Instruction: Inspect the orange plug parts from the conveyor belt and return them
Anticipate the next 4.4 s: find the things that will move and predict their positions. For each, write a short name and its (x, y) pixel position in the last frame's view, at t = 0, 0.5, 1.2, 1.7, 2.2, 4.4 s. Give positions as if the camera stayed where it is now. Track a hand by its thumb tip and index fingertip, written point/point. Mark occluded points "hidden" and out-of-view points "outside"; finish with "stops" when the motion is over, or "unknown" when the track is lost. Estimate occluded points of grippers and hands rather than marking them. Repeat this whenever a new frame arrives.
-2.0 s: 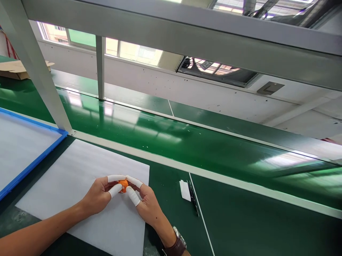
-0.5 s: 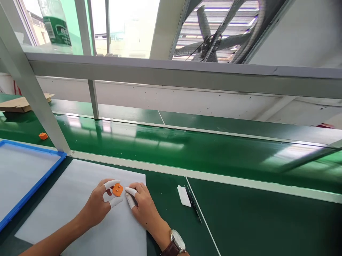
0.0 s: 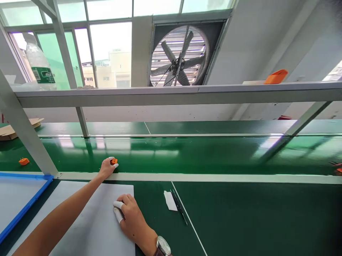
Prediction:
orange plug part: (114, 161) (107, 164) stops
left hand: (117, 161)/(115, 158) (108, 191)/(112, 188) (104, 221)/(106, 221) (113, 217)/(114, 216) (104, 221)/(105, 222) (100, 220)/(109, 216)

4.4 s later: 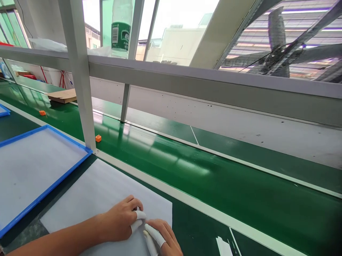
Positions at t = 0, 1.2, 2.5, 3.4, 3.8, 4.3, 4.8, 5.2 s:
left hand: (130, 223)/(141, 225) (122, 219)/(136, 225) (124, 219)/(142, 222) (138, 219)/(153, 231) (136, 219)/(152, 231) (145, 234)/(155, 227) (136, 223)/(147, 231) (127, 226)/(137, 236)
right hand: (155, 235)/(147, 222) (157, 214)/(151, 205) (161, 216)/(153, 206) (161, 215)/(155, 207) (160, 216)/(154, 208) (162, 218)/(154, 208) (162, 218)/(153, 205) (160, 216)/(153, 205)

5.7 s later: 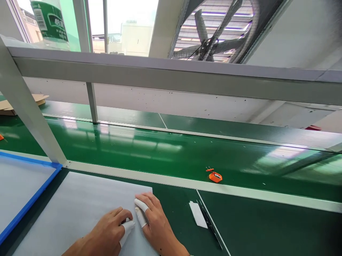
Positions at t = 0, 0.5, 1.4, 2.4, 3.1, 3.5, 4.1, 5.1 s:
orange plug part: (215, 177) (215, 177) (215, 177) (215, 177) (228, 212) hidden hidden outside
left hand: (115, 234)/(124, 239) (116, 234)/(128, 232) (120, 240)/(129, 236) (157, 189)/(158, 186) (168, 178)/(167, 172) (133, 226)/(138, 216) (124, 231)/(128, 226) (126, 238)/(132, 220)
right hand: (143, 209)/(134, 200) (145, 211)/(134, 199) (140, 212)/(133, 203) (139, 213)/(134, 206) (139, 212)/(134, 207) (142, 217)/(132, 207) (131, 243)/(124, 235) (131, 236)/(126, 219)

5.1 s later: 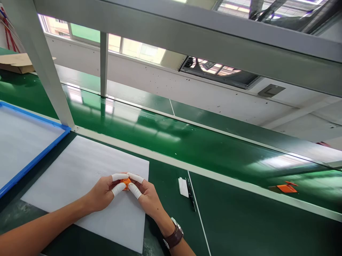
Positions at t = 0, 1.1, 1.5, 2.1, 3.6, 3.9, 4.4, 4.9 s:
orange plug part: (126, 183) (126, 184) (125, 187) (129, 188) (134, 147) (129, 131) (94, 119) (94, 119)
left hand: (124, 185)/(131, 176) (125, 186)/(131, 177) (125, 187)/(131, 179) (126, 193)/(131, 175) (128, 147)/(126, 141) (127, 129)/(125, 125) (127, 164)/(132, 163) (124, 190)/(126, 190)
right hand: (129, 185)/(126, 174) (128, 187)/(125, 178) (126, 187)/(123, 179) (128, 184)/(128, 171) (137, 176)/(134, 170) (137, 176)/(134, 170) (137, 176)/(134, 170) (142, 179)/(134, 169)

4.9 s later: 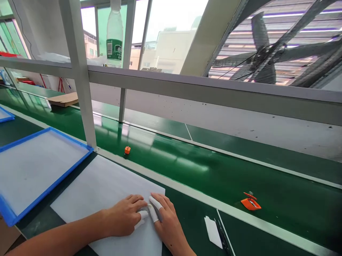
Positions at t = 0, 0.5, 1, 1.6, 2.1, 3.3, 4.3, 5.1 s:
orange plug part: (251, 204) (251, 204) (251, 204) (251, 204) (251, 204) (211, 185) (125, 205) (127, 198)
left hand: (138, 220)/(140, 222) (136, 222)/(139, 226) (134, 221)/(140, 225) (129, 221)/(139, 223) (127, 214)/(139, 222) (188, 175)/(184, 172) (131, 201)/(138, 195) (133, 206)/(139, 198)
right hand: (158, 211)/(149, 197) (155, 209)/(147, 198) (155, 209)/(147, 198) (159, 208)/(150, 196) (157, 206)/(152, 197) (153, 212)/(151, 203) (140, 209)/(138, 201) (140, 214)/(138, 204)

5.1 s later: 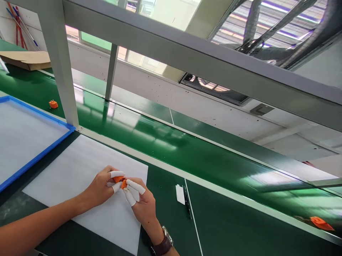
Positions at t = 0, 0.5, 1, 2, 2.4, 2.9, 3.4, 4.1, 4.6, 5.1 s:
orange plug part: (121, 182) (125, 184) (126, 185) (130, 187) (131, 187) (132, 188) (127, 182) (127, 178) (126, 133) (123, 132)
left hand: (120, 182)/(126, 175) (123, 186)/(131, 178) (123, 184)/(130, 177) (123, 187)/(131, 179) (124, 191)/(131, 181) (126, 189)/(130, 181) (125, 183)/(127, 176) (123, 182)/(126, 170) (127, 133)/(125, 129) (129, 161)/(133, 153)
right hand: (127, 189)/(126, 181) (128, 190)/(126, 182) (126, 190)/(125, 181) (128, 187)/(124, 178) (127, 189)/(124, 179) (131, 191)/(125, 180) (139, 181)/(134, 173) (136, 181)/(130, 176) stops

